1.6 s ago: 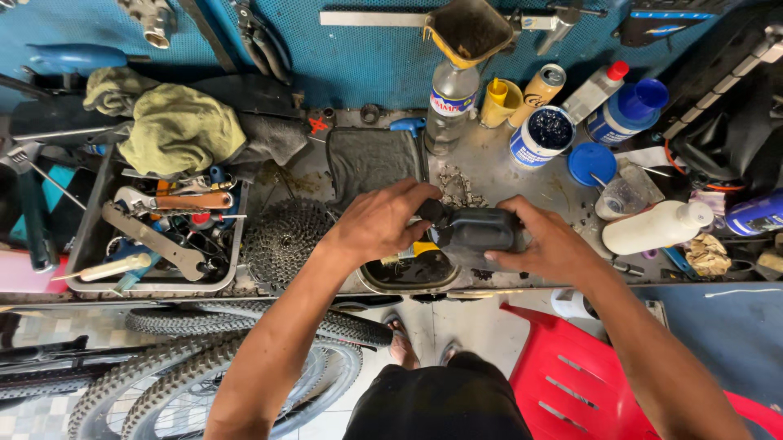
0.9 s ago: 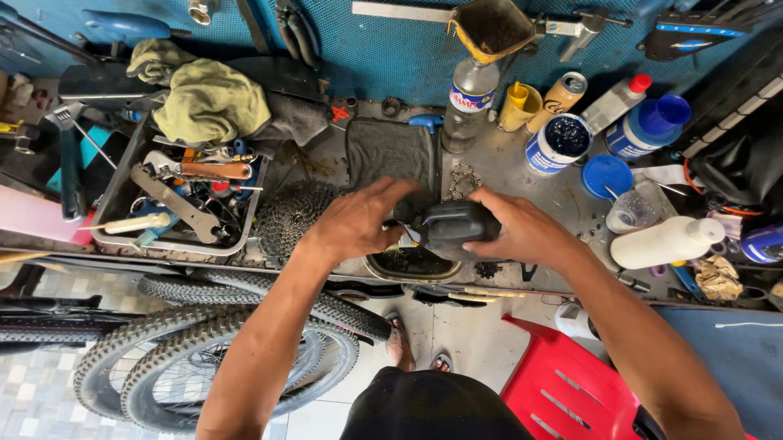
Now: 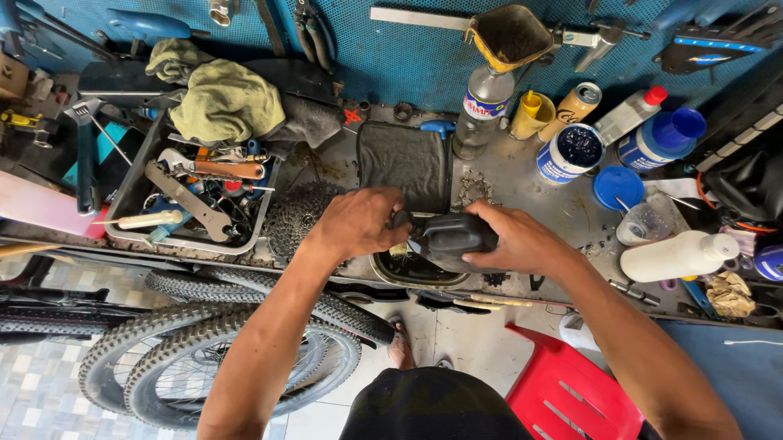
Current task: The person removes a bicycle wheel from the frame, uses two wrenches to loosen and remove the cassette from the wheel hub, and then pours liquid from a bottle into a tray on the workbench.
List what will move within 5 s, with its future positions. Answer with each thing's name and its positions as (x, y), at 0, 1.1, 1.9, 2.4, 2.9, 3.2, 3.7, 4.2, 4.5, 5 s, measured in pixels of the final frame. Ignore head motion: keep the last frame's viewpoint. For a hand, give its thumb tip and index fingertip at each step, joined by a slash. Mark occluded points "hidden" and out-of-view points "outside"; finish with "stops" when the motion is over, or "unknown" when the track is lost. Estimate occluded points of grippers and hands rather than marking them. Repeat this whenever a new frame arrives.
black bottle cap: (400, 220) (388, 220) (388, 221) (385, 224) stops
left hand: (404, 230)/(394, 209) (385, 234)/(386, 206) stops

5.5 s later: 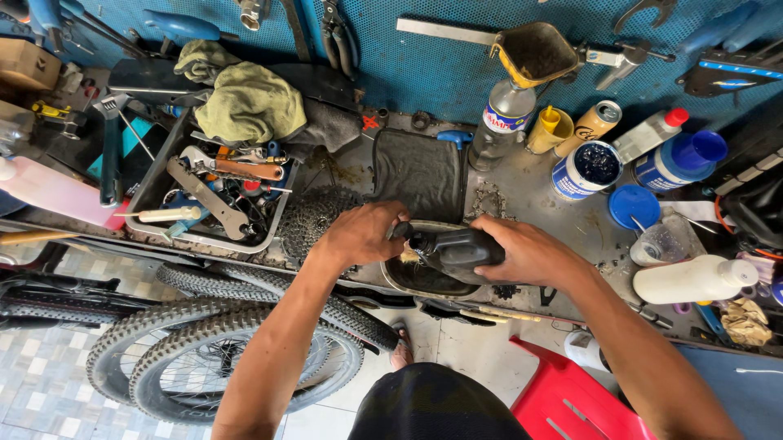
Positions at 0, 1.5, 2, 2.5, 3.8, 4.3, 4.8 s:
black plastic bottle: (464, 253) (463, 251) (463, 250) (463, 250) (464, 249) (474, 238) (563, 214)
black bottle cap: (401, 231) (401, 230) (401, 229) (402, 228) (406, 228) (432, 212) (527, 175)
left hand: (402, 246)/(403, 218) (400, 243)/(403, 217) (400, 242)/(404, 217) (401, 240)/(405, 217) (405, 240)/(407, 217) (435, 227)/(431, 199) (547, 192)/(516, 168)
right hand: (480, 275)/(474, 236) (482, 274)/(474, 234) (481, 272)/(472, 233) (481, 273)/(472, 234) (483, 273)/(474, 232) (485, 265)/(494, 224) (571, 241)/(598, 201)

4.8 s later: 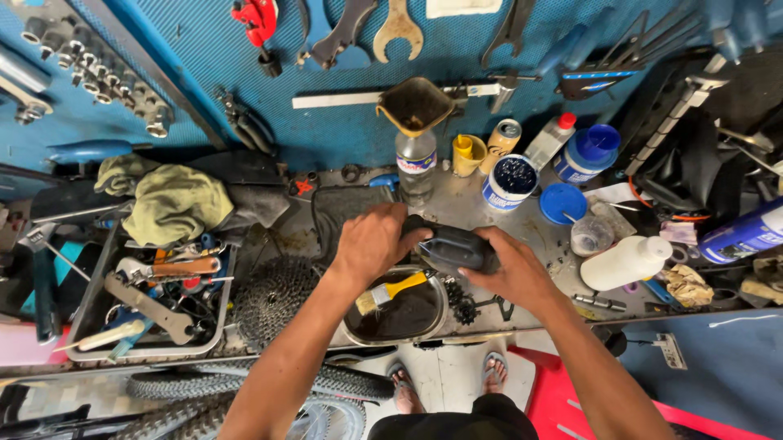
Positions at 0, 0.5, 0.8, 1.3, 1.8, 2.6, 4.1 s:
black plastic bottle: (455, 251) (483, 198) stops
black bottle cap: (414, 225) (464, 168) (464, 157) (468, 164) stops
round blue lid: (563, 203) (563, 203) (563, 203) (568, 200) (549, 186) (481, 151) (530, 169)
clear plastic cup: (591, 235) (591, 235) (591, 235) (591, 235) (591, 235) hidden (577, 227)
left hand: (426, 237)/(399, 222) (464, 178)/(477, 150) (482, 165)/(462, 152) (488, 169)/(466, 154) (461, 252)/(461, 233) (463, 291)/(455, 264) (458, 287)/(453, 266)
right hand: (463, 274)/(475, 234) (487, 218)/(507, 189) (491, 222)/(508, 181) (544, 206)/(544, 208) (552, 199)/(564, 193) (510, 135)/(505, 130) (579, 231)/(581, 194)

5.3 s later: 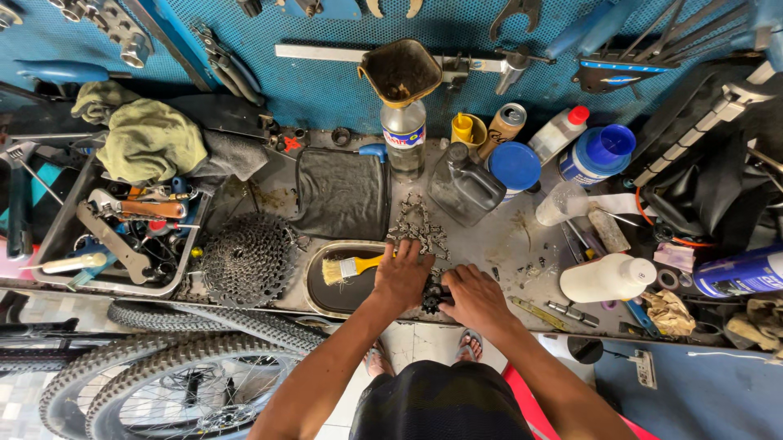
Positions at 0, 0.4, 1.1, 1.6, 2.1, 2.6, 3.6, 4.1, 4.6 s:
black toothed jockey wheel: (432, 301) (431, 302) (452, 267) (386, 289) hidden hidden (391, 307) stops
black derailleur cage plate: (468, 299) (468, 299) (468, 299) (468, 299) (455, 291) (464, 283) (488, 321) stops
left hand: (417, 298)/(427, 258) (419, 288)/(431, 260) (425, 278)/(425, 267) (356, 295)/(353, 288) (419, 278)/(424, 269) (438, 276)/(441, 272) (384, 309)/(380, 299) (434, 283)/(432, 280) (376, 306)/(370, 302)
right hand: (442, 307)/(447, 282) (430, 316)/(438, 290) (456, 273)/(464, 259) (393, 298)/(396, 284) (460, 300)/(467, 289) (455, 300)/(455, 285) (421, 300)/(422, 291) (444, 315)/(456, 310) (393, 310)/(400, 301)

